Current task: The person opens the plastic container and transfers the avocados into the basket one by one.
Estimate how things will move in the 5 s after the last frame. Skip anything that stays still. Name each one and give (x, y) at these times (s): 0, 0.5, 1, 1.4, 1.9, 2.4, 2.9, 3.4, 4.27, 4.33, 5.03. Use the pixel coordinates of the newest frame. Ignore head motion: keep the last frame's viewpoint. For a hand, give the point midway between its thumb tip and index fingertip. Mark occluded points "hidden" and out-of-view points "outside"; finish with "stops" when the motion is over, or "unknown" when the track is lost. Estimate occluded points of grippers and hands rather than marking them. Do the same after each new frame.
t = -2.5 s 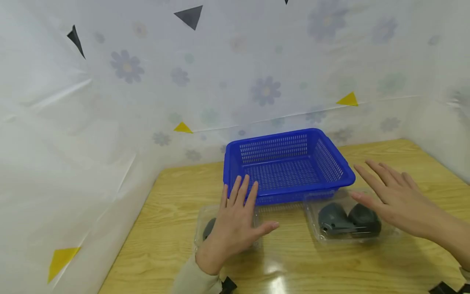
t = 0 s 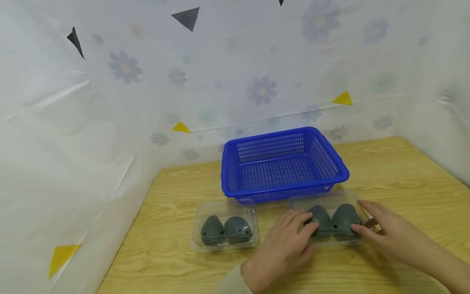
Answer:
clear plastic clamshell container: (328, 218) (316, 222) (315, 223) (316, 223) (317, 223) (318, 223) stops
dark green avocado: (346, 220) (334, 225) (339, 226) stops
dark green avocado: (319, 220) (307, 221) (304, 223) stops
left hand: (318, 234) (329, 248) (332, 244) (336, 241) (336, 241) (339, 241) (344, 241) (345, 237) (344, 240) (344, 240) (345, 228)
right hand: (356, 213) (345, 220) (344, 220) (345, 220) (352, 220) (363, 228) (365, 229) (364, 230) (360, 227) (360, 227) unknown

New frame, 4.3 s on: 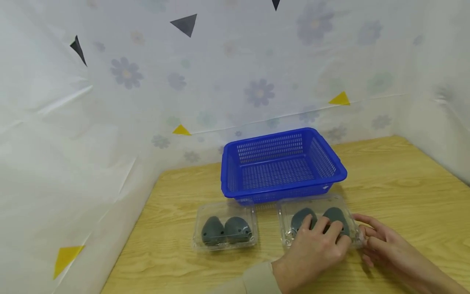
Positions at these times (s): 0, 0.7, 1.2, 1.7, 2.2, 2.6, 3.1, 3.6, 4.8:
clear plastic clamshell container: (319, 222) (320, 221) (320, 221) (316, 216) (310, 220) (306, 223) (303, 223) (303, 223) hidden
dark green avocado: (335, 220) (335, 220) (335, 220) (335, 220) (331, 234) (327, 239) (325, 240) (325, 243) (320, 245)
dark green avocado: (303, 221) (303, 221) (303, 226) (304, 231) (304, 235) (298, 239) (295, 241) stops
left hand: (342, 238) (343, 226) (339, 213) (332, 233) (311, 234) (305, 240) (301, 240) (300, 240) unknown

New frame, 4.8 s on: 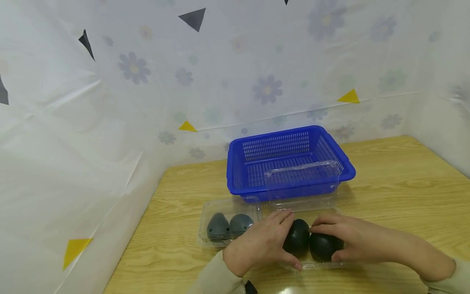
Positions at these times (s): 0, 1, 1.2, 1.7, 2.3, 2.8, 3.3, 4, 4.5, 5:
dark green avocado: (326, 245) (334, 241) (336, 235) (336, 217) (336, 192) (338, 178) (339, 161) (339, 149) (341, 146) (342, 146)
right hand: (321, 247) (329, 243) (329, 235) (330, 216) (331, 194) (333, 179) (334, 163) (334, 148) (337, 144) (337, 144)

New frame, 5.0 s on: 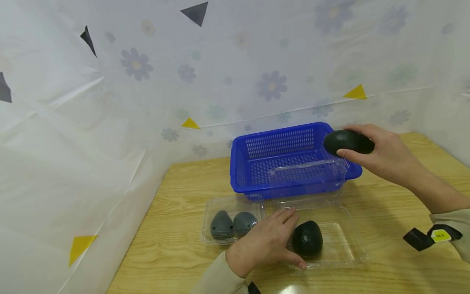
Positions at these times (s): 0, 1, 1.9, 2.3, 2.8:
dark green avocado: (349, 144) (346, 149) (324, 161) (322, 166) (323, 170)
right hand: (344, 142) (342, 146) (320, 162) (317, 168) (320, 170)

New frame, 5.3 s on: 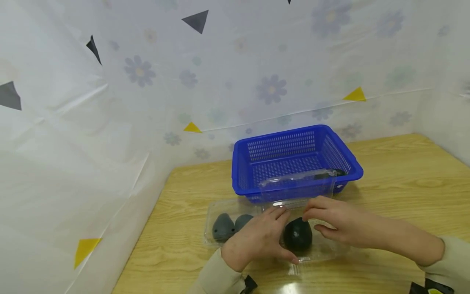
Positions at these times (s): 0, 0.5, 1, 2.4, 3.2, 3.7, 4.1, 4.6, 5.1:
dark green avocado: (297, 235) (297, 236) (298, 239) (307, 237) (312, 233) (314, 224) (319, 213) (324, 198) (333, 186)
right hand: (310, 225) (305, 232) (298, 240) (303, 236) (308, 232) (310, 225) (314, 214) (317, 198) (326, 186)

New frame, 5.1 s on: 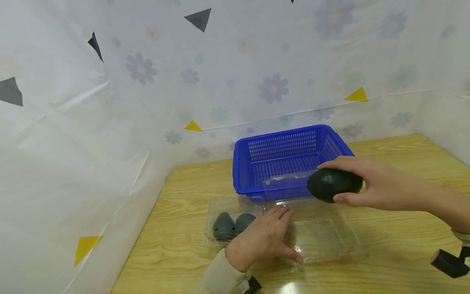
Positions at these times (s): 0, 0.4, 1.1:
dark green avocado: (335, 185) (341, 169) (341, 143)
right hand: (328, 186) (334, 169) (338, 141)

